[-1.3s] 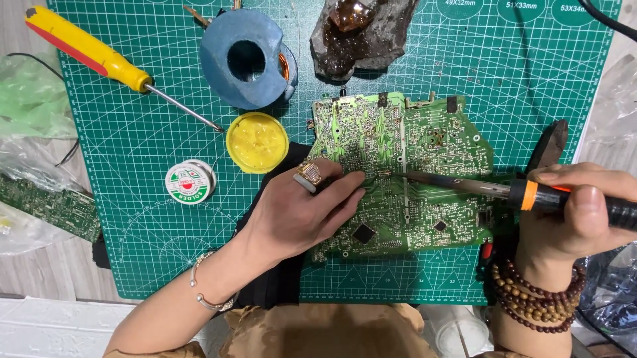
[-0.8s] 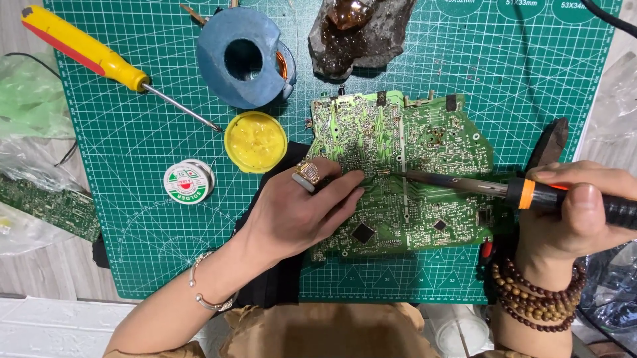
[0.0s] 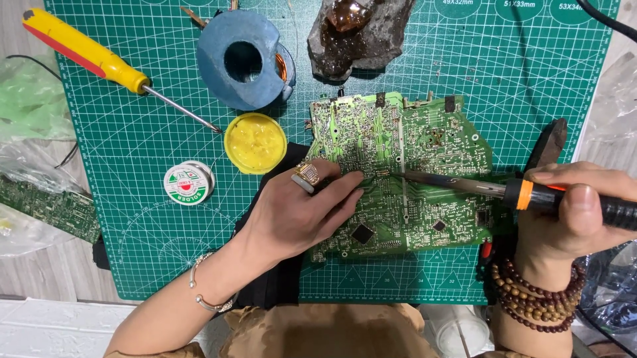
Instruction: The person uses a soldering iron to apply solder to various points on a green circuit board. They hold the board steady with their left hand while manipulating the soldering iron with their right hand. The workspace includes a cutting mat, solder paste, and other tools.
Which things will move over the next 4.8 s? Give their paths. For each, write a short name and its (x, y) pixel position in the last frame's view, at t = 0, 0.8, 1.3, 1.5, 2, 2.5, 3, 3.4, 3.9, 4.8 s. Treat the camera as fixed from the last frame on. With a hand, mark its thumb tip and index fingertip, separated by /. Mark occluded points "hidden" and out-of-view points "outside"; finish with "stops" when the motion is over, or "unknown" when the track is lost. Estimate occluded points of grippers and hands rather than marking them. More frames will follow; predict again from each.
black and orange soldering iron: (525, 195) (523, 196) (510, 193) stops
right hand: (575, 184)/(547, 181) (580, 188)/(547, 179) (568, 188)/(538, 173) (563, 188)/(533, 173) (564, 191)/(534, 175) (563, 187)/(534, 172) (563, 188)/(531, 172) (561, 185)/(529, 170) (561, 182)/(527, 168) (565, 179)/(535, 169)

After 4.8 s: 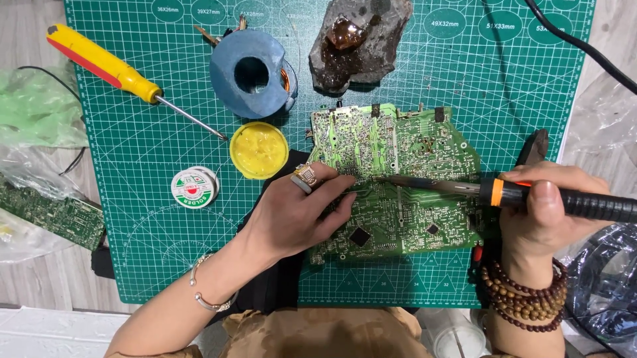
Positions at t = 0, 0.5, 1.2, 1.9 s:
black and orange soldering iron: (497, 192) (505, 192) (514, 193) (511, 192)
right hand: (544, 182)/(519, 174) (553, 182)/(528, 173) (560, 177)/(533, 180) (556, 176)/(529, 175)

